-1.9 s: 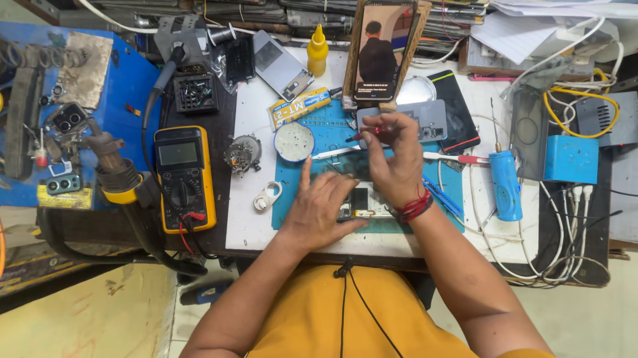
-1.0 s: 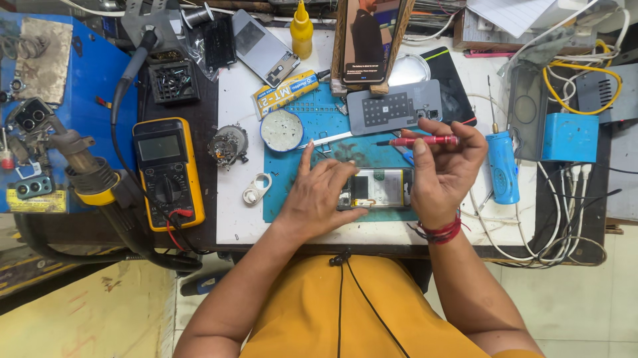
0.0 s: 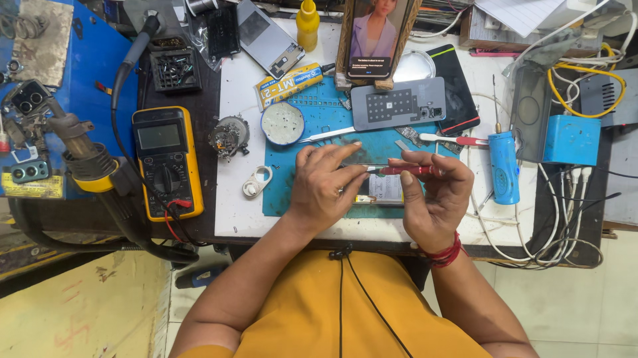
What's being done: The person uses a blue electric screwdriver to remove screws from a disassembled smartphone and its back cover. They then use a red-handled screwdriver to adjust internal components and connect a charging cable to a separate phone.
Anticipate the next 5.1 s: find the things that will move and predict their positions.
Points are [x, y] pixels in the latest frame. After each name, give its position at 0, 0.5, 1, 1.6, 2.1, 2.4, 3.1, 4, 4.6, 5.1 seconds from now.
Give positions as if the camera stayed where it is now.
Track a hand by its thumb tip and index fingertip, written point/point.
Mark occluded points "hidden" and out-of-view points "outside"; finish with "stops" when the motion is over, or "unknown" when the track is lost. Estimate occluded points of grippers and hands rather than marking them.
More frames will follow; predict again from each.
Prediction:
red precision screwdriver: [403, 170] [394, 167] [405, 172] [407, 173] [376, 160] [372, 160] [363, 164] hidden hidden hidden
left hand: [364, 178]/[363, 170] [366, 190]/[357, 158] [342, 118]/[361, 77] [349, 162]/[349, 124] [358, 210]/[338, 147] [357, 209]/[337, 147] [338, 192]/[290, 137] [343, 208]/[326, 168] stops
right hand: [404, 177]/[432, 159] [398, 174]/[417, 150] [408, 179]/[431, 161] [407, 180]/[431, 161] [378, 165]/[388, 145] [370, 164]/[377, 144] [364, 166]/[386, 162] [363, 164]/[385, 162] [370, 169]/[382, 160] [360, 160]/[380, 161]

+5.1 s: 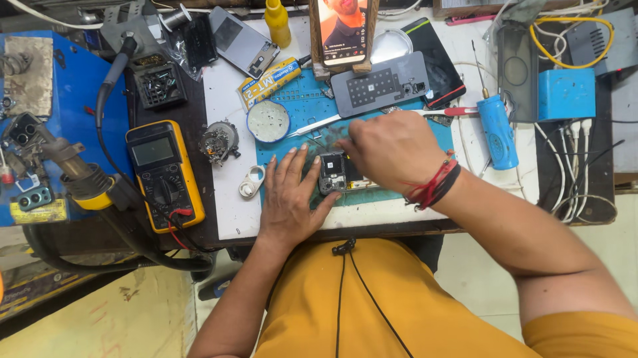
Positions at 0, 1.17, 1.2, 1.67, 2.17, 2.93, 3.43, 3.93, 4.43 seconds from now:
red precision screwdriver: hidden outside outside outside [551, 174] hidden hidden [636, 237] [539, 200]
white charging cable: hidden [541, 8] [541, 9] [523, 44] [538, 87] [552, 128] [527, 143] [538, 150] [567, 193]
smartphone with lit screen: [343, 28] [343, 28] [343, 28] [343, 28] [343, 28] [343, 28] [343, 28] [343, 28] [358, 43]
left hand: [336, 196]/[316, 160] [498, 78]/[495, 81] [493, 86]/[492, 89] [532, 81]/[528, 90] [529, 34]/[555, 44] [483, 83]/[500, 92] [489, 146]/[478, 133] unknown
right hand: [341, 147]/[361, 145] outside outside outside [531, 187]/[532, 188] unknown

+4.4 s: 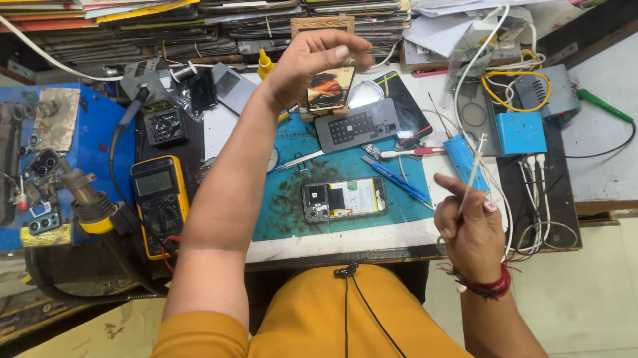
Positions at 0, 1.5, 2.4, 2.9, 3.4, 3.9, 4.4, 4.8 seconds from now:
red precision screwdriver: [487, 209] [408, 191] [418, 191] [489, 144] [461, 80] [411, 177] [342, 145] [322, 128]
white charging cable: [503, 199] [514, 211] [399, 188] [428, 142] [425, 100] [397, 212] stops
smartphone with lit screen: [330, 82] [327, 147] [296, 82] [327, 58] [324, 60] stops
left hand: [347, 55]/[362, 53] [236, 108]/[287, 100] [239, 21]/[299, 33] [331, 1]/[343, 14] unknown
right hand: [476, 193]/[442, 185] [386, 178]/[378, 165] [393, 199]/[398, 192] [461, 146]/[471, 141] [442, 88]/[462, 74] [397, 184]/[396, 186] [332, 149]/[339, 132] [320, 131]/[325, 118]

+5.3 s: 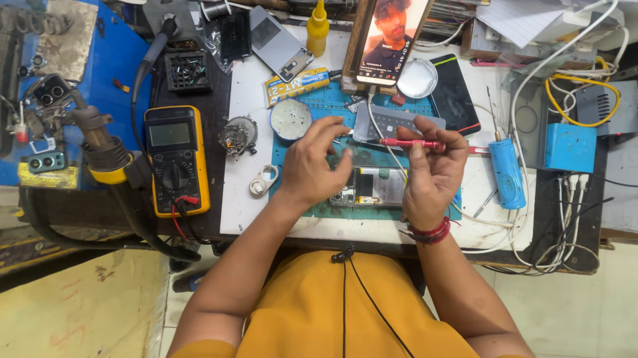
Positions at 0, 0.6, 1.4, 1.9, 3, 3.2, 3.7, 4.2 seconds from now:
red precision screwdriver: [411, 144] [399, 157] [369, 159] [339, 158] hidden hidden hidden [353, 106]
left hand: [347, 150]/[345, 130] [356, 162]/[356, 155] [344, 211]/[320, 140] [339, 212]/[310, 138] [340, 210]/[311, 139] [341, 211]/[310, 139] [340, 211]/[310, 138] [339, 191]/[298, 135]
right hand: [415, 147]/[437, 131] [402, 164]/[420, 145] [366, 164]/[369, 142] [341, 164]/[332, 144] [328, 164]/[345, 157] [331, 165]/[347, 155] [328, 162]/[344, 156] [350, 110]/[358, 97]

